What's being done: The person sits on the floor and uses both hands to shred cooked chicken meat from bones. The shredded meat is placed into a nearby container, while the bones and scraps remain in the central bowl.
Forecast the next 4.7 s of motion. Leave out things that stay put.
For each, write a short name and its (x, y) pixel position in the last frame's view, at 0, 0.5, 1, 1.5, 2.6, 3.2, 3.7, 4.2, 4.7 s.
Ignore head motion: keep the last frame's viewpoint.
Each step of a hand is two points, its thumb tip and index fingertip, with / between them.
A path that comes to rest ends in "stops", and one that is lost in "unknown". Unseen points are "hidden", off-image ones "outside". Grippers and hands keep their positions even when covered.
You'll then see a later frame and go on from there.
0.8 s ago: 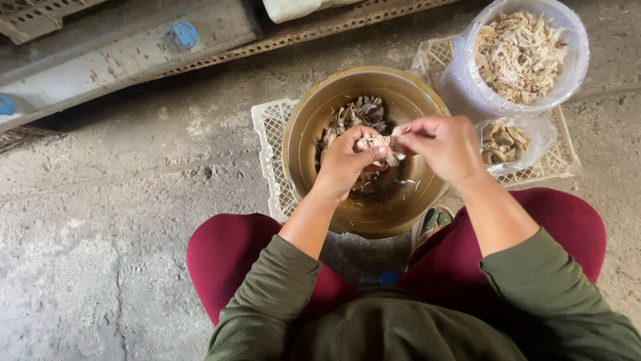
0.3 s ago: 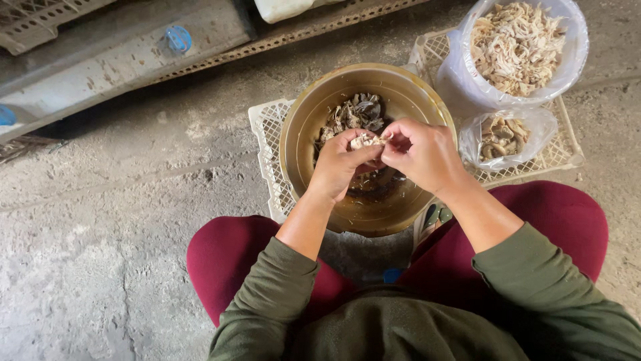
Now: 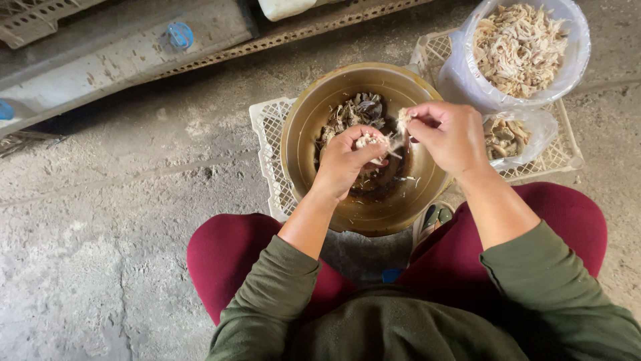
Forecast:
piece of cooked chicken: (372, 145) (370, 144) (375, 143) (371, 150) (364, 142) (359, 141) (362, 142) (353, 151) (344, 147)
handful of chicken shreds: (403, 121) (390, 151) (395, 146) (410, 132) (387, 139) (386, 137) (388, 137) (532, 48) hidden
left hand: (382, 145)/(382, 138) (381, 146)/(381, 140) (382, 146)/(385, 139) (374, 148)/(379, 141) (377, 143)/(376, 135) (373, 146)/(368, 139) (376, 143)/(375, 137) (361, 134)/(365, 126) (348, 138)/(344, 120)
right hand: (405, 126)/(401, 116) (391, 154)/(388, 140) (396, 147)/(395, 140) (415, 129)/(403, 119) (387, 148)/(383, 137) (388, 139)/(386, 134) (388, 139)/(379, 131) (506, 61)/(519, 49) (381, 135)/(376, 134)

